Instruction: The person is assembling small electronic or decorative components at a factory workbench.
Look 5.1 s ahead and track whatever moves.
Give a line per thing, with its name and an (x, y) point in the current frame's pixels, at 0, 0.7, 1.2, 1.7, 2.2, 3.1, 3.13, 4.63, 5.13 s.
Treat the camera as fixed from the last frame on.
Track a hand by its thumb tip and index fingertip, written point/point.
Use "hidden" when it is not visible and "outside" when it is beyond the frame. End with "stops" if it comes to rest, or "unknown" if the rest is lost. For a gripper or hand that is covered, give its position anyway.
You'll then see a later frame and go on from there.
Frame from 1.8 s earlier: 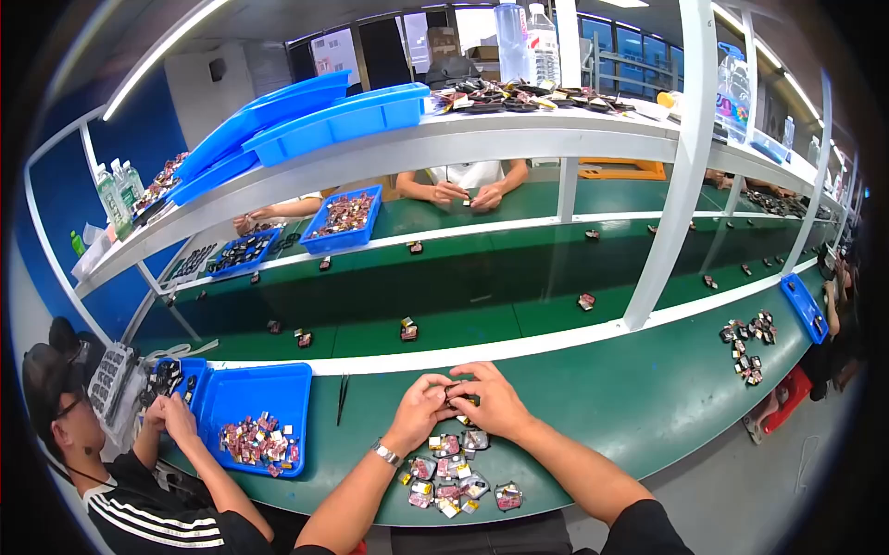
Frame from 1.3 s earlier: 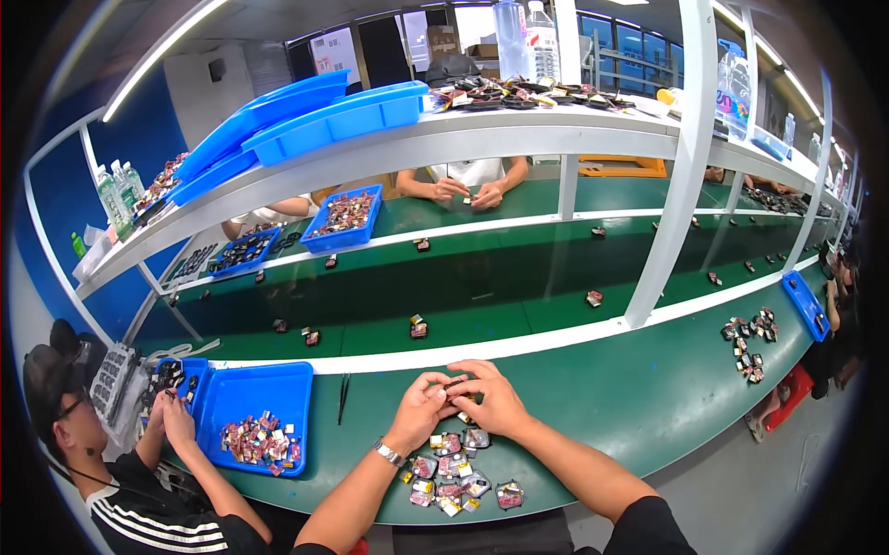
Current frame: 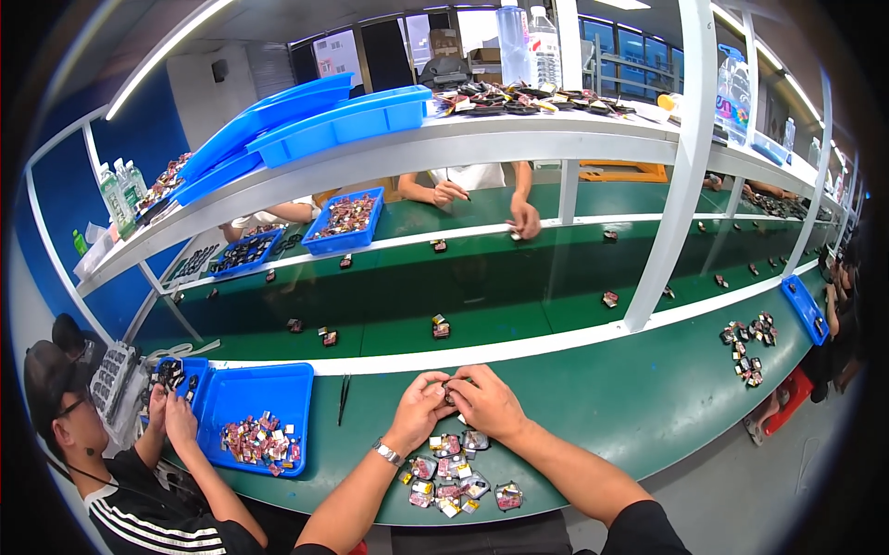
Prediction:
small black module with red circuit board: (450, 394) (448, 393) (450, 388) (454, 389) (523, 321) (579, 312) stops
small black module with red circuit board: (440, 327) (440, 327) (440, 327) (440, 327) (440, 327) (425, 411) (429, 408) (451, 394) (449, 391)
left hand: (441, 389)/(444, 379) (438, 387)/(437, 381) (446, 394)/(447, 381) (446, 392)/(449, 383) (439, 385)/(443, 374) (449, 390)/(463, 379) (448, 391)/(461, 378) (442, 391)/(453, 382) (440, 390)/(446, 380)
right hand: (458, 395)/(455, 388) (461, 399)/(461, 387) (460, 392)/(463, 380) (457, 393)/(459, 381) (521, 312)/(529, 309) (468, 407)/(456, 372) (468, 405)/(458, 375) (457, 402)/(454, 395) (452, 401)/(447, 391)

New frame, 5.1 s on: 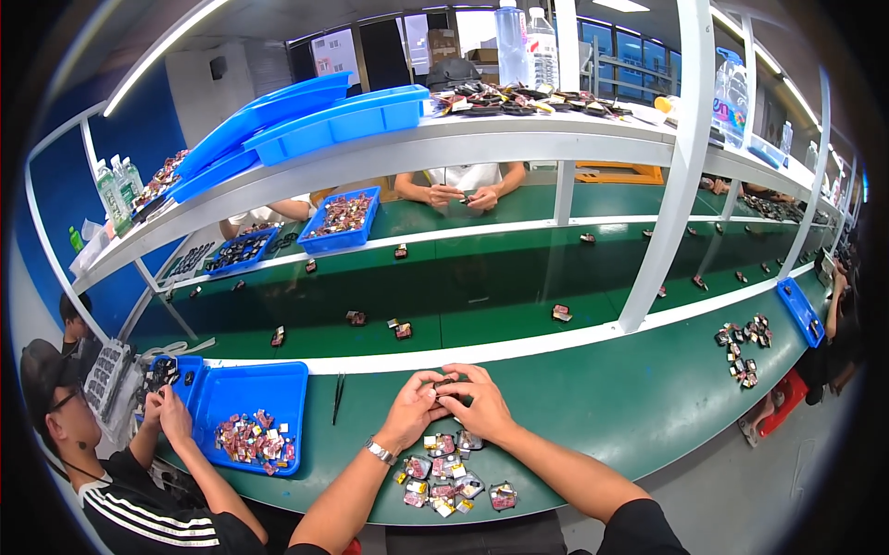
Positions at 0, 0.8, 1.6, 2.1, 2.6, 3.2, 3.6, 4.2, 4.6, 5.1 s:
small black module with red circuit board: (444, 391) (447, 392) (445, 392) (442, 384) (473, 356) (513, 319) stops
small black module with red circuit board: (401, 329) (401, 329) (401, 329) (401, 329) (421, 330) (412, 418) (429, 401) (428, 403) (434, 397) (436, 394)
left hand: (435, 390)/(442, 380) (437, 391)/(442, 379) (440, 389)/(443, 381) (436, 388)/(438, 376) (420, 380)/(423, 375) (434, 383)/(449, 376) (431, 384)/(442, 368) (435, 388)/(440, 376) (433, 387)/(438, 376) (437, 393)/(445, 373)
right hand: (447, 401)/(442, 391) (453, 395)/(452, 386) (449, 394)/(449, 384) (457, 379)/(458, 370) (456, 319)/(474, 304) (452, 406)/(440, 366) (445, 392)/(444, 380) (450, 399)/(450, 391) stops

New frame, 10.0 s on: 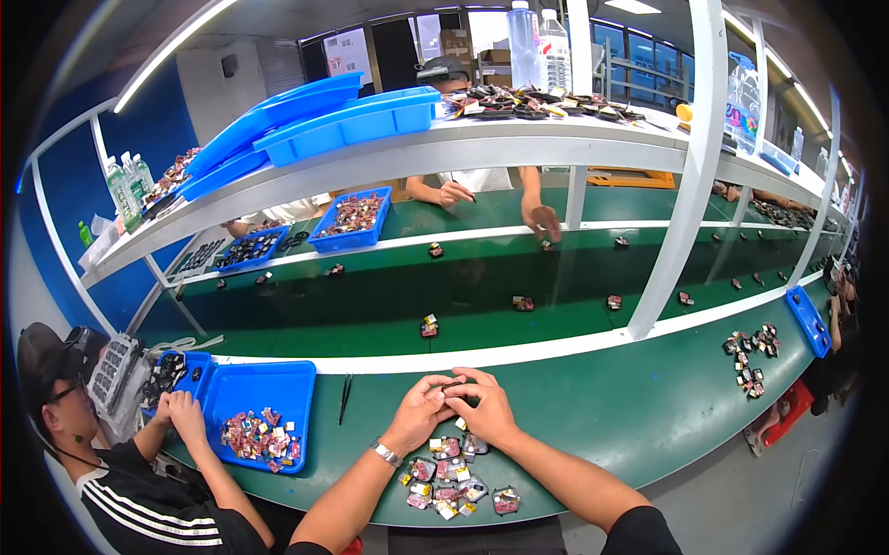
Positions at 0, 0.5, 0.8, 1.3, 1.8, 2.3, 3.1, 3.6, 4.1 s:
small black module with red circuit board: (451, 393) (458, 389) (455, 389) (457, 391) (455, 393) (457, 393) (459, 388) (508, 325) (524, 327)
small black module with red circuit board: (522, 302) (522, 302) (522, 302) (522, 302) (522, 302) (522, 302) (522, 302) (522, 302) (570, 295)
right hand: (451, 402)/(447, 391) (453, 402)/(448, 393) (449, 400)/(444, 390) (456, 395)/(456, 386) (455, 391)/(457, 382) (453, 391)/(457, 384) (457, 389)/(458, 380) (534, 312)/(541, 308) (578, 306)/(596, 295)

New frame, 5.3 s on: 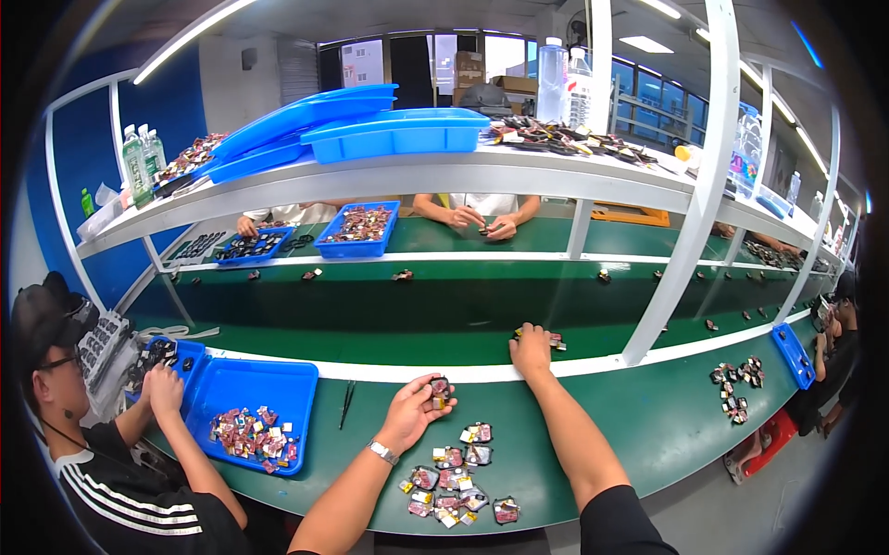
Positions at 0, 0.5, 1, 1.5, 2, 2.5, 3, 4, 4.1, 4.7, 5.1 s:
small black module with red circuit board: (440, 391) (427, 392) (452, 395) (462, 397) (464, 399) (461, 394) stops
small black module with red circuit board: (522, 334) (473, 396) hidden hidden hidden hidden hidden hidden hidden hidden hidden
left hand: (425, 387)/(436, 379) (428, 392)/(431, 377) (438, 402)/(442, 386) stops
right hand: (508, 344)/(520, 329) (467, 398)/(459, 377) (454, 409)/(449, 400) (450, 412)/(450, 407) (449, 410)/(447, 402) stops

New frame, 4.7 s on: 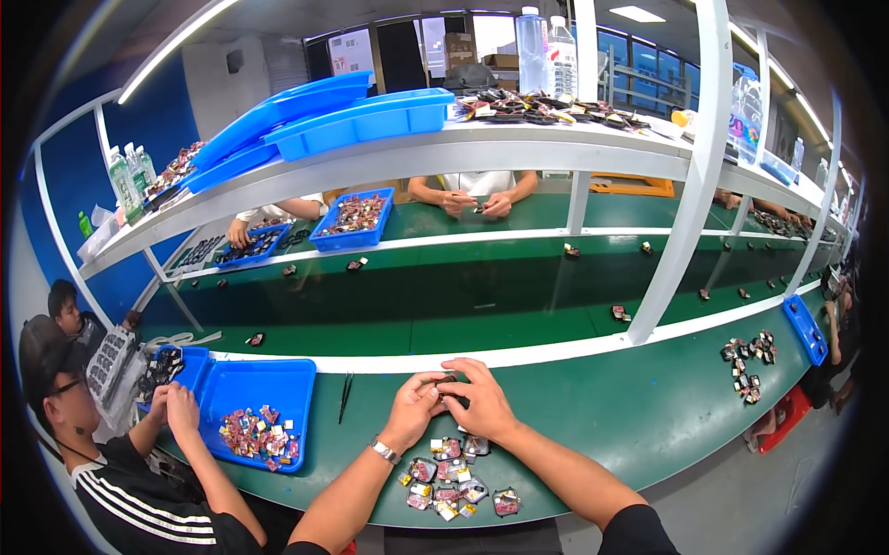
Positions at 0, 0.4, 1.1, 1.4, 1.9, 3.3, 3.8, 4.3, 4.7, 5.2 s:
small black module with red circuit board: (446, 387) (449, 385) (449, 388) (443, 386) (442, 387) (514, 335) stops
small black module with red circuit board: hidden hidden hidden hidden hidden (473, 383) (454, 380) (456, 376) stops
left hand: (438, 389)/(443, 377) (437, 390)/(441, 377) (436, 388)/(441, 373) (437, 389)/(442, 374) (438, 386)/(444, 375) (422, 377)/(425, 371) (435, 365)/(440, 362) (449, 383)/(457, 361) stops
right hand: (448, 398)/(443, 388) (449, 396)/(445, 387) (451, 389)/(450, 379) (450, 393)/(447, 384) (451, 392)/(446, 383) (504, 359)/(511, 360) (461, 389)/(463, 362) (464, 377)/(465, 361) (460, 376)/(461, 364) (462, 378)/(462, 369)

